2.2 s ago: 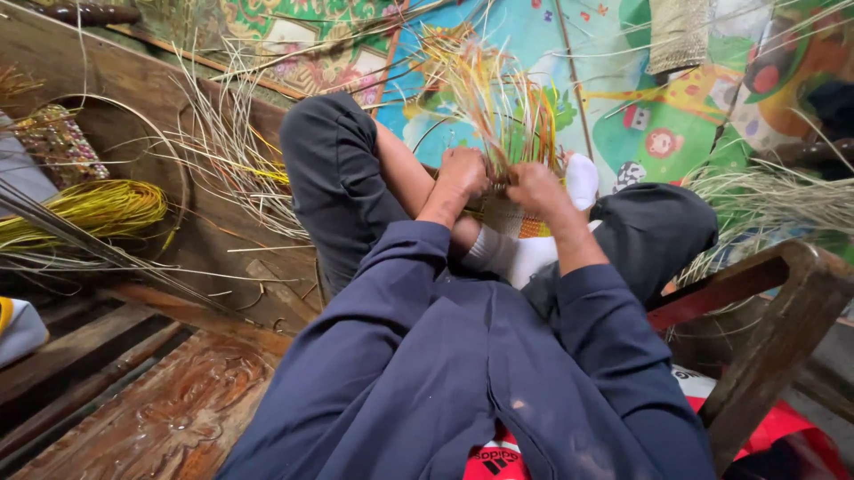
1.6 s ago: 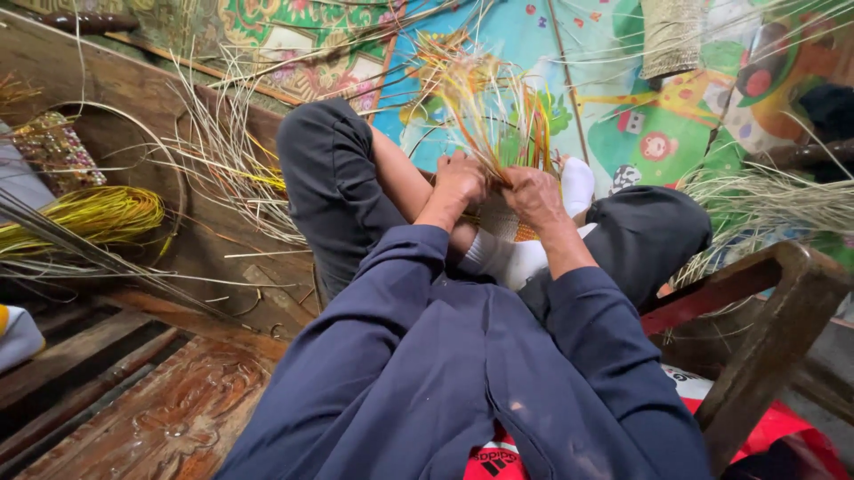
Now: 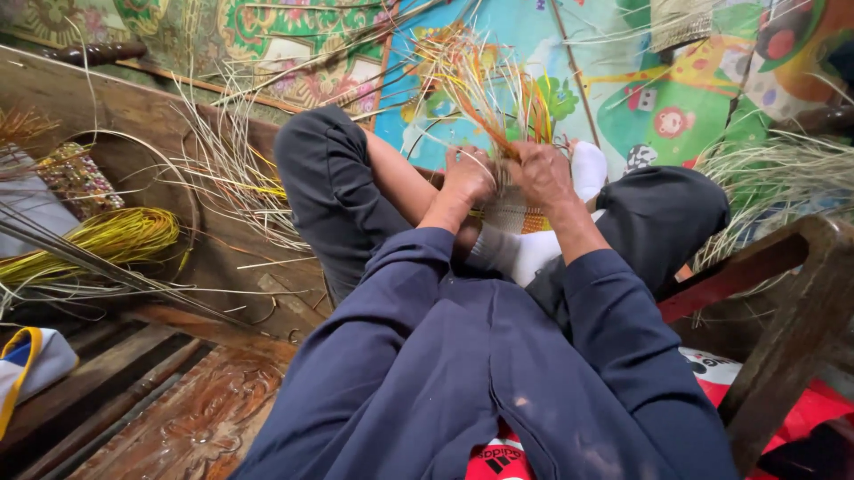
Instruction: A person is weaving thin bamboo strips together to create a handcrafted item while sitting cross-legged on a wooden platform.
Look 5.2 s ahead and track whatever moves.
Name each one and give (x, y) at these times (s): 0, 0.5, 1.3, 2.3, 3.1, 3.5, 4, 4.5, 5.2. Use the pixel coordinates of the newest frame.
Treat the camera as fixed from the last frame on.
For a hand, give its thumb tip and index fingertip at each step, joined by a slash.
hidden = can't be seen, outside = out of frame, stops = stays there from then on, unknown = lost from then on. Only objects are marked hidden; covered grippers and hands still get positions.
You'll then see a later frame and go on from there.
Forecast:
right hand: (504, 160)/(508, 163) (510, 174)/(508, 174) (514, 174)/(521, 182) (510, 177)/(517, 172) (512, 179)/(521, 175) (516, 170)/(523, 169) (511, 179)/(522, 174) (511, 164)/(525, 159) (531, 177)/(532, 180)

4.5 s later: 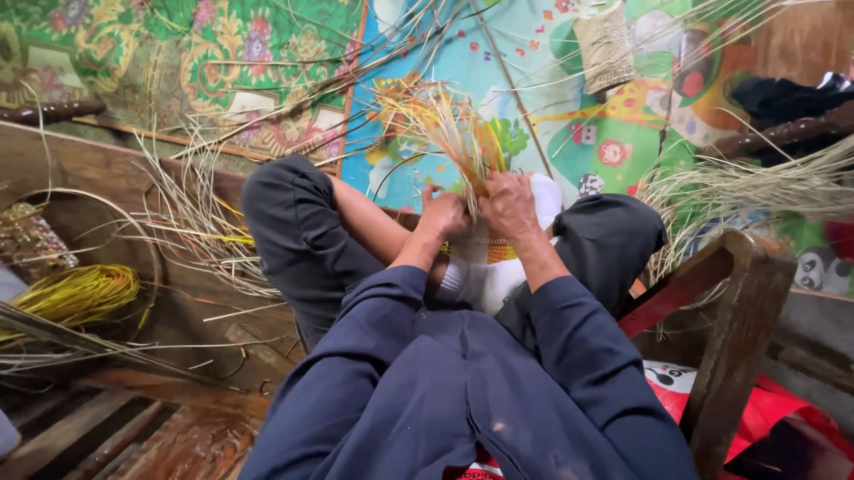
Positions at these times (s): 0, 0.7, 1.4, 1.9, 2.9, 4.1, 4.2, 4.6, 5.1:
partly woven bamboo piece with white, orange and yellow strips: (476, 227) (480, 223) (487, 227) (485, 226) (496, 225) stops
left hand: (468, 217)/(461, 220) (469, 218)/(465, 219) (474, 217)/(471, 217) (476, 212)/(474, 213) (481, 218)/(481, 221) stops
right hand: (476, 201)/(489, 195) (496, 212)/(497, 214) (497, 210)/(499, 210) (494, 216)/(499, 215) (500, 205)/(505, 192) (506, 201)/(510, 200) (505, 196)/(511, 196) (513, 210)/(519, 210) (508, 213)/(515, 212)

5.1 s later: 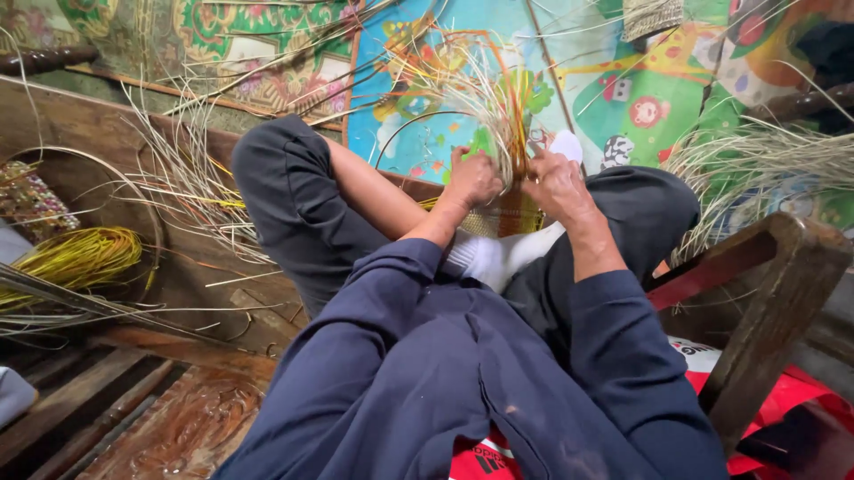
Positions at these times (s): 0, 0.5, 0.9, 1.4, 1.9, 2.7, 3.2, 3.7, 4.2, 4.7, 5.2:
left hand: (495, 182)/(495, 182) (502, 188)/(497, 182) (501, 185)/(494, 184) (497, 184)/(499, 175) (507, 184)/(498, 185) stops
right hand: (524, 180)/(531, 180) (518, 165)/(522, 152) (527, 186)/(529, 188) (530, 172)/(535, 173) (528, 157)/(529, 162) (529, 170)/(530, 169) (525, 183)/(530, 183) (535, 153)/(534, 158) (531, 173)/(542, 169) (533, 171)/(537, 169) (533, 160)/(539, 160)

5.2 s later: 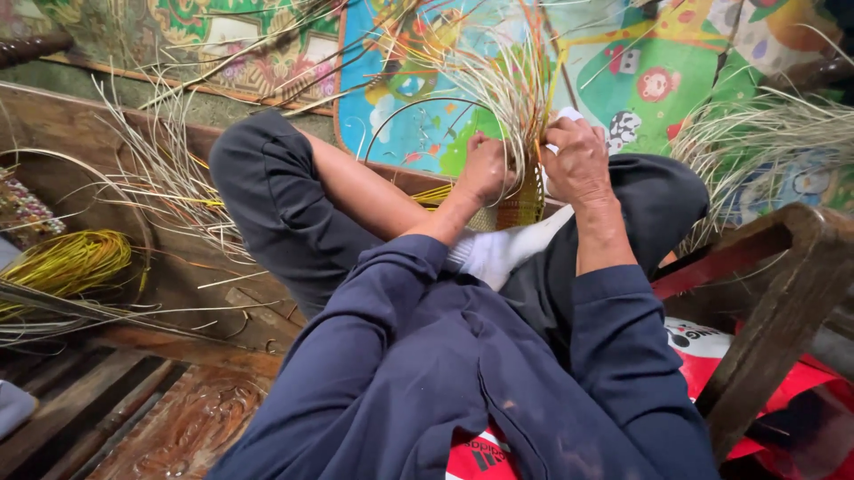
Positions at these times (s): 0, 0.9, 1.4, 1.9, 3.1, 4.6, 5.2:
partly woven bamboo piece with white, orange and yellow strips: (520, 188) (523, 189) (518, 189) (502, 189) stops
left hand: (512, 171)/(511, 166) (518, 167)/(503, 168) (513, 167)/(508, 165) (495, 126)/(500, 128) (507, 115)/(511, 106) (488, 18)/outside outside
right hand: (534, 150)/(540, 151) (540, 148)/(537, 143) (542, 154)/(542, 150) (489, 124)/(506, 98) (468, 210)/(460, 190) (572, 321)/(564, 296) (631, 331)/(628, 323)

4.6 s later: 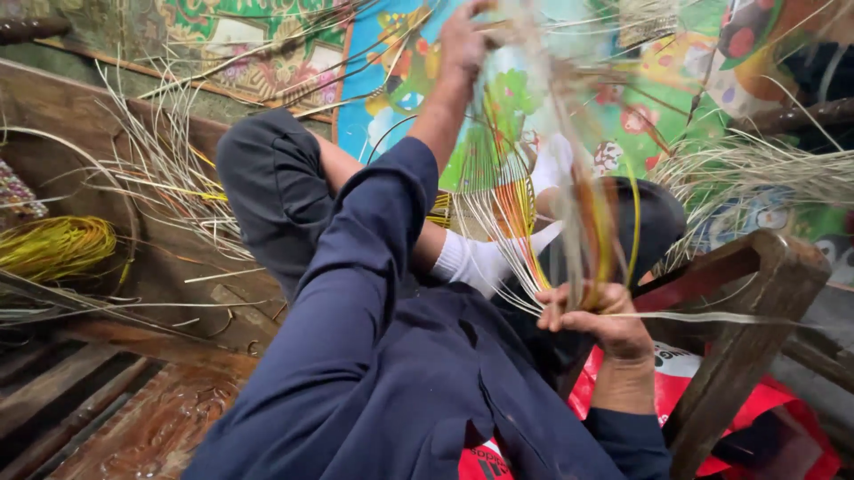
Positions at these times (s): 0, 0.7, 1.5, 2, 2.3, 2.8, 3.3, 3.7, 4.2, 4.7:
left hand: (492, 35)/(495, 5) outside (445, 68)/(400, 45) (460, 189)/(453, 186) (454, 186)/(450, 188) (461, 177)/(452, 175) (535, 229)/(541, 210) (530, 241)/(538, 226) (525, 173)/(525, 169) (527, 175)/(525, 170)
right hand: (563, 322)/(556, 298) (613, 339)/(611, 332) (624, 333)/(628, 328) (535, 182)/(539, 156) (518, 180)/(520, 151) (524, 167)/(523, 156) (520, 159)/(517, 142) (627, 120)/(636, 121) (535, 166)/(536, 170) (538, 165)/(537, 166)

